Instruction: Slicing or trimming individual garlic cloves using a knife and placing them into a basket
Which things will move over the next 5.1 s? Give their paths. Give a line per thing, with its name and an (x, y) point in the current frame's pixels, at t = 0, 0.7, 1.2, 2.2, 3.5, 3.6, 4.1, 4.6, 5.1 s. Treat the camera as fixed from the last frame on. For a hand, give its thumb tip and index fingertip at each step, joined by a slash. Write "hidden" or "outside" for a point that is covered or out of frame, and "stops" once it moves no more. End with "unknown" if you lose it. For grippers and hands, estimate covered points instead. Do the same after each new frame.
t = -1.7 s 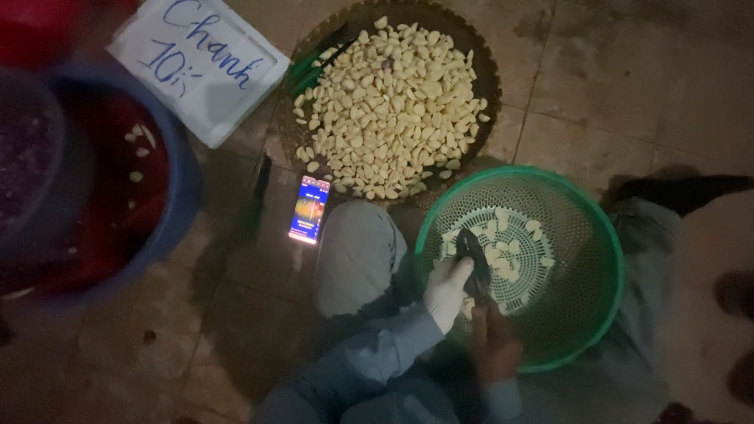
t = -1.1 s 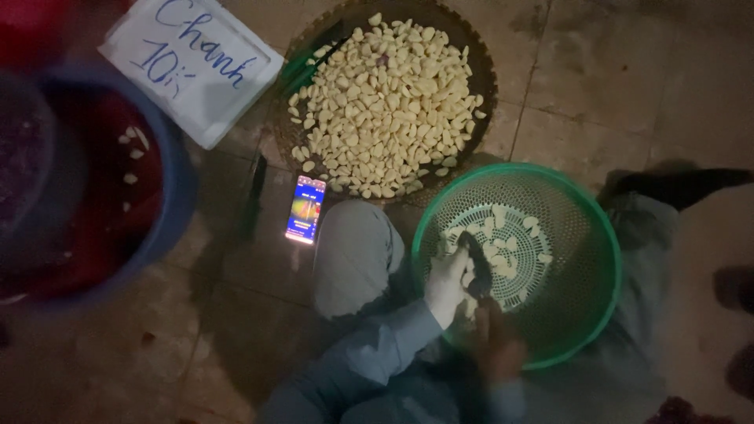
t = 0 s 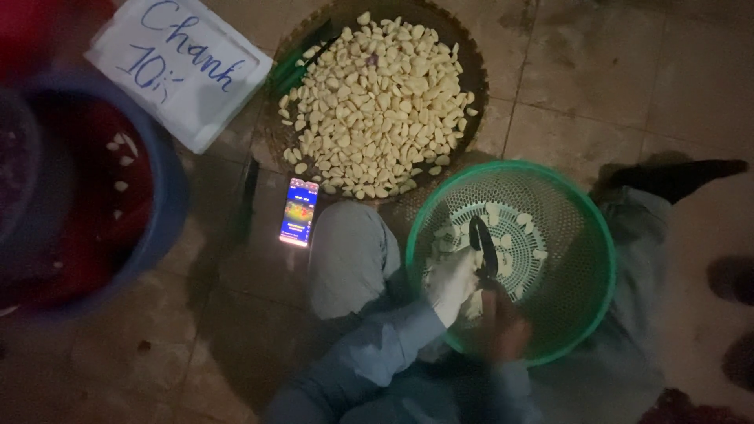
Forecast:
dark slicing knife: (484, 251) (491, 253) (489, 254) (496, 255) (501, 271) (502, 266) (517, 264) (520, 266) (496, 270)
handful of peeled garlic cloves: (476, 261) (485, 269) (484, 271) (497, 265) hidden hidden hidden hidden hidden
handful of peeled garlic cloves: hidden hidden hidden hidden hidden hidden (477, 285) (485, 304) (472, 292)
left hand: (468, 252)/(478, 259) (476, 256)/(485, 260) (471, 251)/(479, 260) (457, 255)/(467, 253) (419, 129)/(417, 124) (417, 128)/(415, 124) (483, 287)/(486, 281) (483, 322)/(484, 295) (461, 264)/(474, 267)
right hand: (493, 294)/(486, 289) (494, 299)/(496, 290) (496, 301)/(495, 293) (497, 294)/(505, 292) (505, 317)/(508, 305) (506, 313)/(508, 301) (493, 315)/(506, 304) (493, 315)/(498, 306) (501, 324)/(499, 316)

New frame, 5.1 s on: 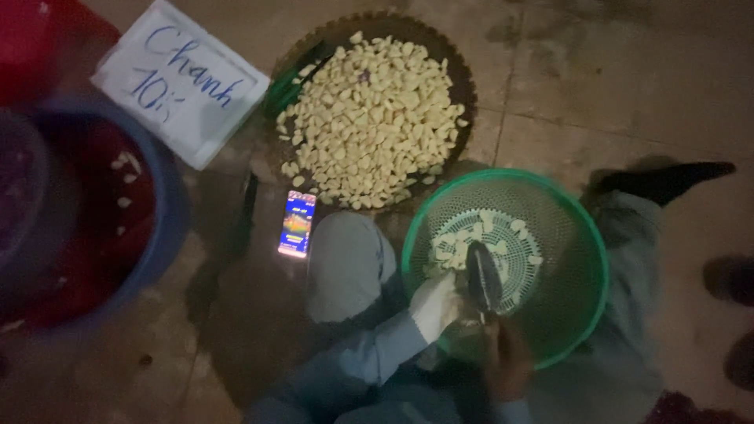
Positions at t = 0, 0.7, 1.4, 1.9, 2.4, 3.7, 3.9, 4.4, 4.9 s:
dark slicing knife: (484, 279) (465, 288) (474, 278) (470, 287) (469, 285) (465, 278) (467, 277) (484, 273) (497, 281)
handful of peeled garlic cloves: (461, 302) (456, 289) (469, 284) (466, 290) (464, 289) (459, 282) (460, 282) (476, 287) (484, 297)
left hand: (449, 274)/(462, 277) (444, 267)/(460, 262) (457, 263)/(458, 273) (454, 252)/(472, 256) (453, 249)/(471, 256) (447, 256)/(462, 253) (446, 257)/(460, 257) (465, 256)/(468, 273) (491, 291)/(479, 283)
right hand: (490, 332)/(489, 325) (478, 333)/(473, 334) (484, 322)/(478, 324) (481, 326)/(480, 318) (481, 326)/(478, 317) (476, 322)/(476, 316) (477, 323)/(475, 322) (494, 319)/(491, 312) (508, 336)/(510, 323)

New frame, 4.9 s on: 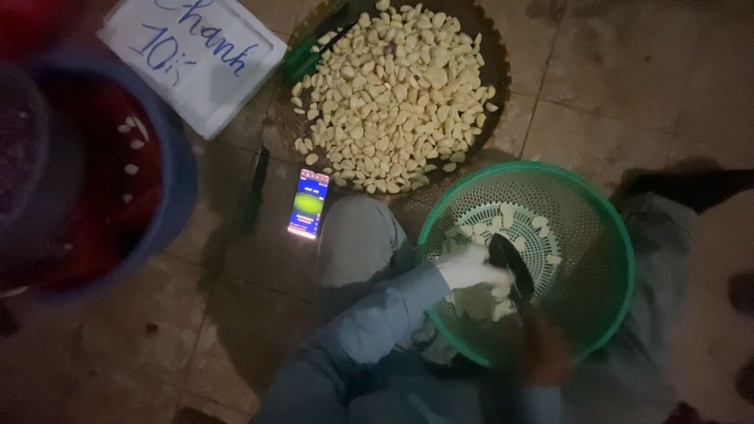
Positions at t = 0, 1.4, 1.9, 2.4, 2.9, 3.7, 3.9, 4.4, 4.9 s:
dark slicing knife: (512, 270) hidden hidden hidden (550, 273) (502, 284) (491, 287) (473, 281) (478, 280)
handful of peeled garlic cloves: hidden hidden hidden hidden (480, 312) (485, 303) (479, 299) (464, 289) (474, 290)
left hand: (510, 281)/(496, 271) (482, 151)/(477, 151) (462, 149)/(460, 156) (439, 159)/(450, 156) (478, 322)/(488, 309) (487, 308)/(493, 289) (451, 263)/(469, 261) (463, 255)/(475, 256) (480, 250)/(487, 250)

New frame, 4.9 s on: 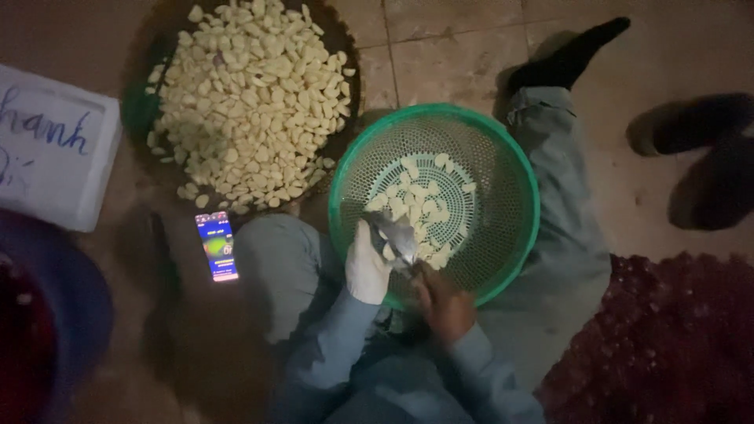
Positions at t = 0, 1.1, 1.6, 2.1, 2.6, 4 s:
dark slicing knife: (395, 239) (405, 216) (404, 228) (422, 212) (446, 209) (419, 211)
handful of peeled garlic cloves: (388, 251) (400, 228) (400, 237) (414, 222) hidden (405, 269)
left hand: (374, 214)/(387, 209) (374, 214)/(393, 201) (372, 210)/(395, 200) (384, 230)/(400, 225) (415, 266)/(411, 251) (406, 280)/(408, 263)
right hand: (412, 280)/(418, 262) (425, 262)/(430, 244) (422, 269)/(428, 251) (436, 255)/(445, 235) (467, 251)/(470, 246) (421, 274)/(430, 244)

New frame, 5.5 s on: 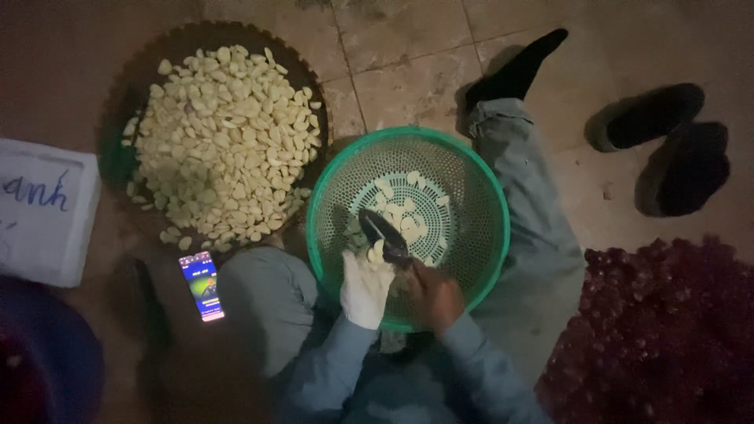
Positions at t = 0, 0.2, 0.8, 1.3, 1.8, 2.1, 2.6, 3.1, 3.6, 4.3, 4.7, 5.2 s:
dark slicing knife: (384, 238) (377, 258) (392, 229) (388, 234) (387, 233) (398, 229) (403, 239) (416, 230) (422, 230) (418, 223) (416, 225) (398, 227)
handful of peeled garlic cloves: (376, 253) (373, 272) (384, 247) (383, 245) (388, 244) (396, 241) (399, 247) hidden hidden hidden hidden hidden
handful of peeled garlic cloves: hidden hidden hidden hidden hidden hidden hidden hidden hidden (403, 286) (401, 288) (392, 273)
left hand: (355, 250)/(366, 236) (334, 226)/(360, 224) (352, 239)/(377, 230) (344, 228)/(373, 220) (337, 235)/(385, 226) (350, 235)/(385, 242) (403, 260)/(390, 236) (334, 235)/(323, 243) (279, 157)/(275, 156) (402, 295)/(406, 284) (402, 295)/(401, 275) (383, 273)/(390, 263)
right hand: (404, 278)/(410, 264) (400, 294)/(406, 276) (412, 270)/(419, 258) (408, 274)/(413, 261) (413, 274)/(419, 257) (420, 270)/(425, 253) (432, 282)/(429, 259) (439, 271)/(438, 256) (442, 274)/(444, 256) (418, 285)/(423, 265) (414, 289)/(420, 268) (409, 281)/(416, 260)

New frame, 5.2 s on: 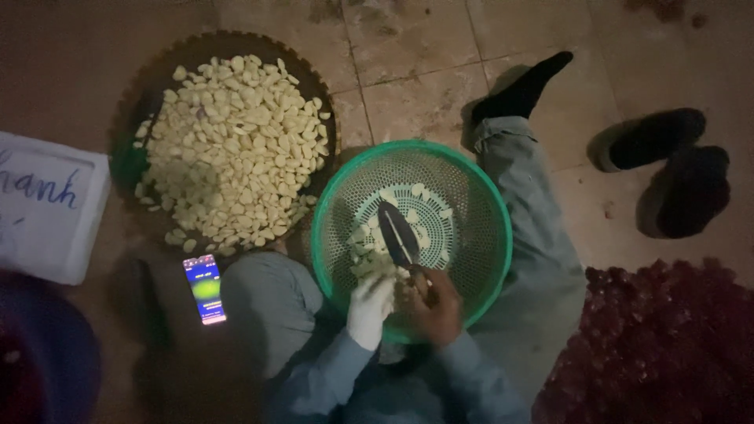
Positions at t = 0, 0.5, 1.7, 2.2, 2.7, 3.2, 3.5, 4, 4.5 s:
dark slicing knife: (399, 236) (384, 253) (383, 255) (387, 260) (389, 269) (395, 256) (394, 252) (426, 241) (422, 243)
handful of peeled garlic cloves: (391, 280) (380, 262) (378, 267) (380, 272) (384, 282) (387, 269) (385, 268) (400, 266) hidden
left hand: (383, 280)/(389, 271) (346, 252)/(376, 241) (347, 241)/(372, 234) (343, 237)/(384, 223) (340, 224)/(385, 218) (363, 248)/(392, 227) (361, 246)/(384, 239) (364, 247)/(397, 250) (419, 288)/(416, 254)
right hand: (408, 289)/(416, 269) (409, 294)/(413, 278) (410, 294)/(413, 285) (413, 301)/(410, 293) (416, 314)/(411, 314) (420, 300)/(418, 286) (421, 296)/(422, 279) (437, 286)/(440, 279) (441, 291)/(439, 280)

